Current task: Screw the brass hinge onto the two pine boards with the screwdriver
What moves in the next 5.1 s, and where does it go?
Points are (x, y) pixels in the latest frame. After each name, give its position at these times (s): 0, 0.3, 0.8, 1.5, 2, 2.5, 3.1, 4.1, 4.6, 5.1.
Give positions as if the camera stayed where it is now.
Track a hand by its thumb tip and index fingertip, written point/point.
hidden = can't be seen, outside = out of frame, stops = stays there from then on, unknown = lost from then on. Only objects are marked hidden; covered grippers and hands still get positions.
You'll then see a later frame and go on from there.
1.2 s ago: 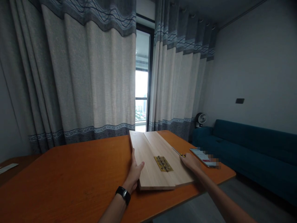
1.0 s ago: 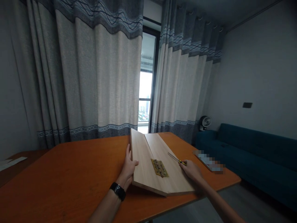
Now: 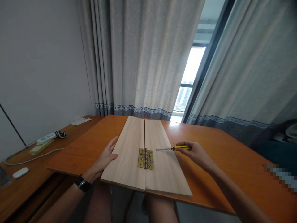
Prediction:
yellow and black screwdriver: (174, 148) (167, 135) (160, 133) (158, 134) (155, 133) (153, 130) (158, 132) (161, 134) stops
left hand: (121, 155)/(119, 136) (126, 151)/(123, 139) (147, 130)/(150, 127) (156, 139)/(160, 142) (159, 145)/(160, 147) (158, 144)/(159, 145) (159, 144)/(159, 146) (158, 145)/(157, 148) stops
right hand: (177, 149)/(176, 145) (172, 129)/(172, 125) (167, 127)/(163, 125) (167, 130)/(164, 127) (162, 131)/(158, 126) (158, 119)/(158, 127) (163, 124)/(156, 128) (159, 128)/(158, 130) (158, 128)/(156, 126) (160, 128)/(156, 127)

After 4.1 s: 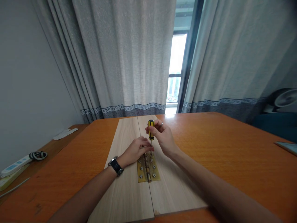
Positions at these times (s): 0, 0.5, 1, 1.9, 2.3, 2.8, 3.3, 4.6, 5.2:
right hand: (149, 127)/(150, 129) (148, 128)/(146, 125) (151, 127)/(147, 126) (150, 128)/(143, 130) (144, 132)/(147, 125) (146, 136)/(143, 131) (147, 134)/(145, 128) (147, 138)/(146, 128) (147, 134)/(145, 133)

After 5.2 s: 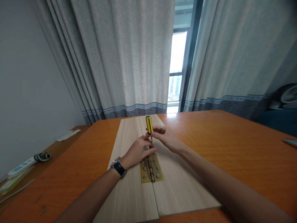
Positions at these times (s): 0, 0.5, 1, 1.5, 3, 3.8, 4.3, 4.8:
right hand: (150, 134)/(147, 133) (152, 132)/(147, 128) (151, 131)/(147, 129) (153, 130)/(148, 122) (149, 135)/(146, 131) (150, 132)/(146, 128) (152, 129)/(149, 119) (150, 132)/(149, 117)

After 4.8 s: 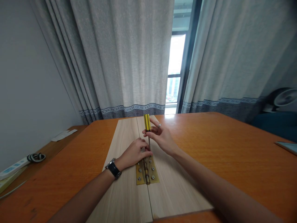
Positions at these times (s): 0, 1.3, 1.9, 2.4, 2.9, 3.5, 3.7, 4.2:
yellow and black screwdriver: (148, 131) (150, 131) (154, 127) (155, 131) (155, 132) (156, 130) (158, 126) (157, 129)
small metal screw: hidden hidden (150, 153) (151, 153) (152, 154) (152, 152) (147, 144) (148, 149)
left hand: (153, 154)/(149, 155) (153, 155)/(151, 156) (153, 154)/(151, 155) (152, 148)/(153, 153) (151, 150)/(152, 155) (152, 152)/(152, 154) (147, 142)/(150, 142) (144, 144)/(149, 143)
right hand: (146, 133)/(146, 117) (149, 129)/(148, 118) (156, 123)/(155, 118) (157, 124)/(155, 120) (156, 125)/(154, 121) (159, 124)/(157, 120) (161, 121)/(162, 119) (160, 123)/(162, 121)

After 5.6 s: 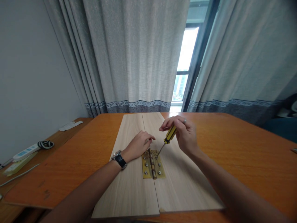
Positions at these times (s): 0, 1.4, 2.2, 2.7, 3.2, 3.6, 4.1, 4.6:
yellow and black screwdriver: (167, 141) (162, 141) (163, 139) (162, 139) (162, 137) stops
left hand: (151, 141)/(155, 142) (164, 153)/(164, 154) (163, 154)/(159, 156) (164, 155)/(158, 156) stops
right hand: (171, 121)/(167, 125) (166, 131)/(165, 123) (166, 129)/(163, 124) (163, 133)/(161, 119) (160, 133)/(158, 123) (161, 134)/(158, 127) (161, 133)/(158, 125) (162, 133)/(156, 125)

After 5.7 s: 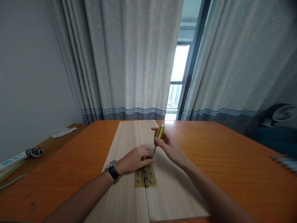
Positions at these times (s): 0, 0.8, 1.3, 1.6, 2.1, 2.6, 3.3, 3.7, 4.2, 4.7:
right hand: (155, 138)/(152, 129) (153, 142)/(150, 133) (152, 146)/(149, 135) (152, 145)/(149, 132) (152, 144)/(151, 134) (152, 144)/(151, 138) (154, 143)/(150, 136) (154, 142)/(151, 132) (153, 140)/(151, 131) (152, 142)/(150, 132)

